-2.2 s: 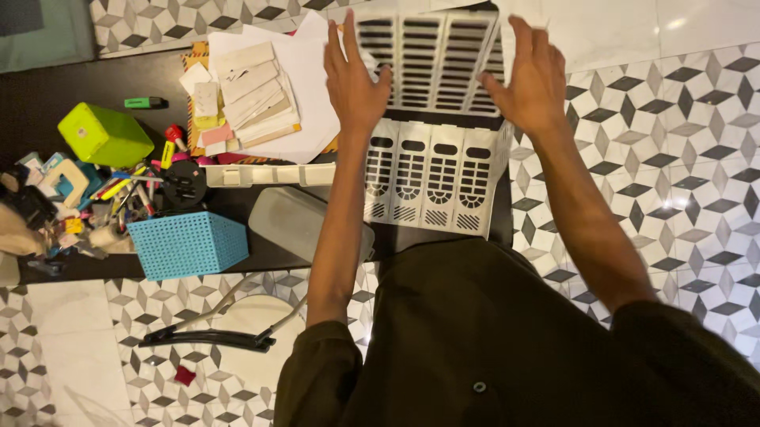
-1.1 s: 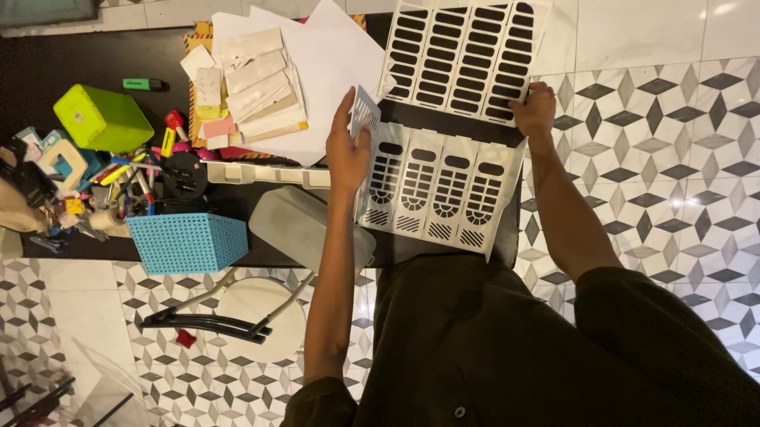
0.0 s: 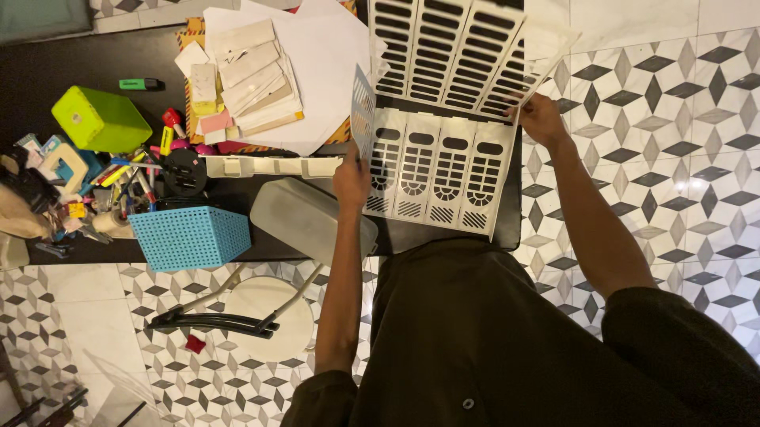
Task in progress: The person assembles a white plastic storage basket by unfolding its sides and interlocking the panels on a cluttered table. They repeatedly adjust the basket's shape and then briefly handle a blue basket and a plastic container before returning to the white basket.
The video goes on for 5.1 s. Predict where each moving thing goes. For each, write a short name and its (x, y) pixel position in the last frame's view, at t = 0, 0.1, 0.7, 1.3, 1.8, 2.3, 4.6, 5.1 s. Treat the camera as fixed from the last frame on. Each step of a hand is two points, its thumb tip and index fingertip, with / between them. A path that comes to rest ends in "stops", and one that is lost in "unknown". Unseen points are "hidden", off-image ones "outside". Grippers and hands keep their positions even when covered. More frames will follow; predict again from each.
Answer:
white basket base with folding sides: (436, 170) (436, 168) (439, 168) (442, 132) (443, 141) (447, 143) (438, 165) (438, 165)
white slotted basket panel: (454, 53) (454, 56) (503, 33) (675, 78) (462, 56) (461, 59) (430, 52) (434, 39)
left hand: (365, 159)/(357, 141) (363, 159)/(359, 149) (364, 165)/(362, 153) (368, 136)/(364, 124) (373, 163)/(369, 150) (379, 170)/(377, 169) (332, 16)/outside (342, 65)/(342, 54)
right hand: (512, 109)/(509, 99) (513, 110)/(508, 100) (537, 84)/(535, 80) (657, 148)/(673, 118) (452, 156)/(453, 139) (444, 140)/(447, 119) (521, 114)/(517, 89) (514, 96)/(515, 76)

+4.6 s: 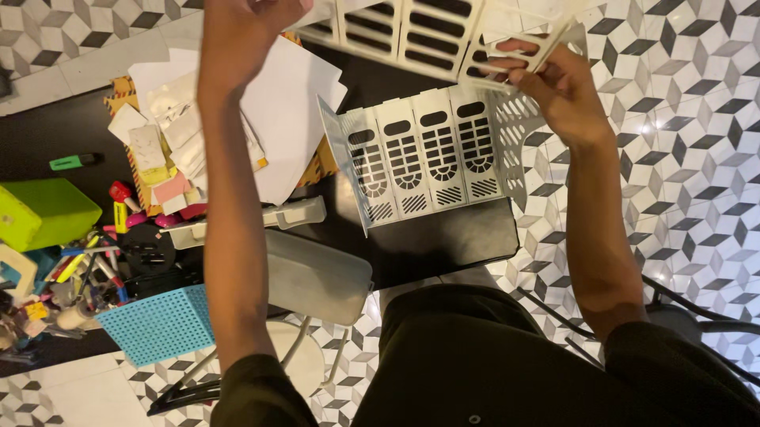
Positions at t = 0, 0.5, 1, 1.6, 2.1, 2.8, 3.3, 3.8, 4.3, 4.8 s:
white basket base with folding sides: (423, 154) (423, 154) (423, 154) (423, 154) (423, 154) (426, 139) (426, 122) stops
white slotted basket panel: (410, 26) (406, 17) (408, 40) (398, 23) (406, 48) (412, 54) (412, 35) (411, 39) (414, 41) (424, 34)
left hand: (300, 3)/outside (313, 59)/(312, 48) (322, 91)/(323, 83) (330, 94)/(336, 88) (334, 102)/(335, 98) (328, 96)/(335, 84) (343, 78)/(310, 36) (338, 97)/(305, 31) (341, 95)/(311, 35) (341, 87)/(320, 35)
right hand: (513, 76)/(505, 50) (496, 63)/(494, 43) (495, 18)/outside (415, 24)/outside (385, 22)/outside (402, 40)/(386, 44) (405, 33)/(390, 36) (404, 38)/(388, 40) (390, 50)/(367, 36) (359, 49)/(331, 39)

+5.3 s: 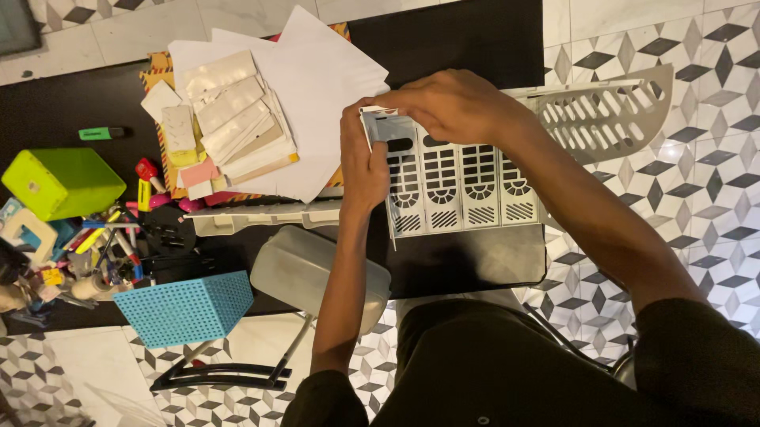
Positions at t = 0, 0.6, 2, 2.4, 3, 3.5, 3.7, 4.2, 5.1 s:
white basket base with folding sides: (461, 176) (450, 181) (429, 180) (434, 178) (449, 181) (455, 179) (455, 174) stops
white slotted basket panel: (481, 104) (475, 112) (462, 114) (467, 111) (474, 110) (477, 109) stops
left hand: (378, 142)/(370, 100) (378, 125)/(359, 90) (359, 127)/(353, 123) (358, 126)/(351, 124) (444, 216)/(418, 195) (450, 191)/(417, 165) (450, 188)/(417, 161) (448, 186)/(417, 159) (446, 176)/(415, 150)
right hand: (409, 111)/(375, 98) (411, 118)/(365, 103) (390, 125)/(354, 104) (388, 125)/(352, 107) (405, 126)/(372, 112) (423, 123)/(397, 108) (454, 118)/(424, 98) (490, 99)/(450, 92) (491, 110)/(443, 101)

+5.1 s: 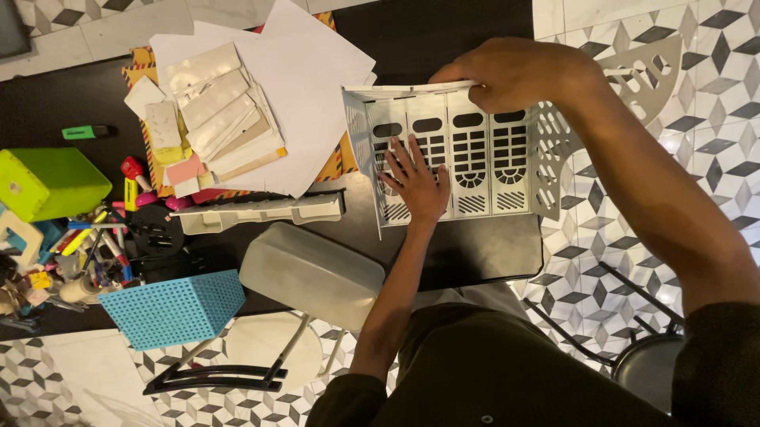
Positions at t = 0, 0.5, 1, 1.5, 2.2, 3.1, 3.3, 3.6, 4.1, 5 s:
white basket base with folding sides: (451, 160) (452, 159) (452, 159) (450, 158) (454, 170) (462, 205) (455, 205) (461, 205) (467, 201) (469, 202)
white slotted basket panel: (469, 89) (466, 86) (465, 78) (461, 84) (460, 99) (462, 123) (459, 116) (456, 121) (452, 116) (444, 126)
left hand: (442, 165)/(409, 139) (437, 135)/(401, 110) (436, 135)/(401, 109) (435, 134)/(398, 108) (433, 134)/(430, 119) (523, 105)/(539, 64) (553, 88)/(562, 73) (543, 97)/(566, 76) (532, 97)/(569, 71) (523, 103)/(584, 66)
right hand: (482, 92)/(433, 85) (470, 98)/(433, 82) (477, 85)/(421, 72) (474, 90)/(417, 83) (466, 110)/(416, 102) (604, 116)/(643, 61) (604, 113)/(618, 88) (596, 115)/(601, 97) stops

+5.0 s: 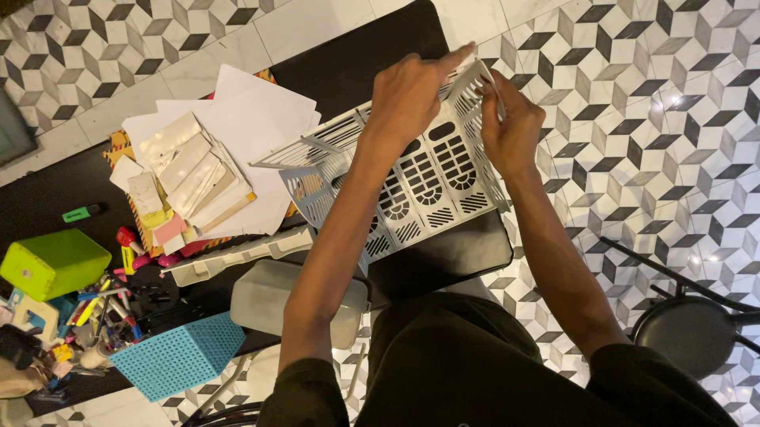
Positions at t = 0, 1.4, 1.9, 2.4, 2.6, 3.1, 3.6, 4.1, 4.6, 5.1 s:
white basket base with folding sides: (408, 186) (412, 184) (403, 190) (399, 186) (399, 187) (396, 187) (392, 181) (381, 184) (368, 187) (369, 182)
white slotted basket panel: (368, 122) (378, 126) (372, 125) (369, 123) (370, 123) (367, 124) (381, 100) (355, 109) (340, 110) (346, 106)
left hand: (431, 90)/(467, 48) (447, 87)/(470, 55) (447, 78)/(467, 55) (443, 81)/(467, 57) (444, 81)/(466, 58) (460, 74)/(446, 48) (334, 75)/(310, 40) (315, 253)/(294, 236) (335, 249)/(307, 234) (325, 244)/(315, 228)
right hand: (490, 88)/(488, 71) (492, 86)/(489, 69) (487, 85)/(488, 69) (481, 87)/(480, 71) (481, 87)/(480, 72) (471, 101)/(482, 68) (473, 148)/(491, 111) (460, 203)/(469, 177) (456, 205)/(457, 190) (463, 198)/(463, 197)

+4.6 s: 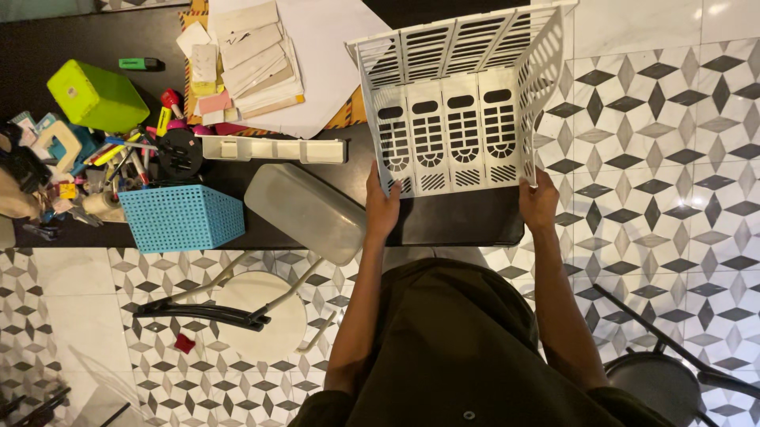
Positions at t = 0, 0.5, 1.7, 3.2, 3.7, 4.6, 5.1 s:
white basket base with folding sides: (446, 133) (448, 129) (445, 91) (452, 63) (452, 54) (456, 43) (451, 41)
white slotted basket panel: (450, 46) (455, 45) outside hidden hidden hidden hidden
left hand: (397, 183)/(374, 161) (387, 176)/(381, 160) (378, 130)/(373, 115) (381, 102)/(371, 83) (381, 94)/(372, 75) (392, 98)/(371, 79) (382, 111)/(362, 88)
right hand: (524, 178)/(530, 164) (535, 172)/(532, 173) (531, 133)/(533, 141) (535, 108)/(538, 113) (533, 106)/(535, 111) (525, 99)/(543, 76) (517, 112)/(553, 79)

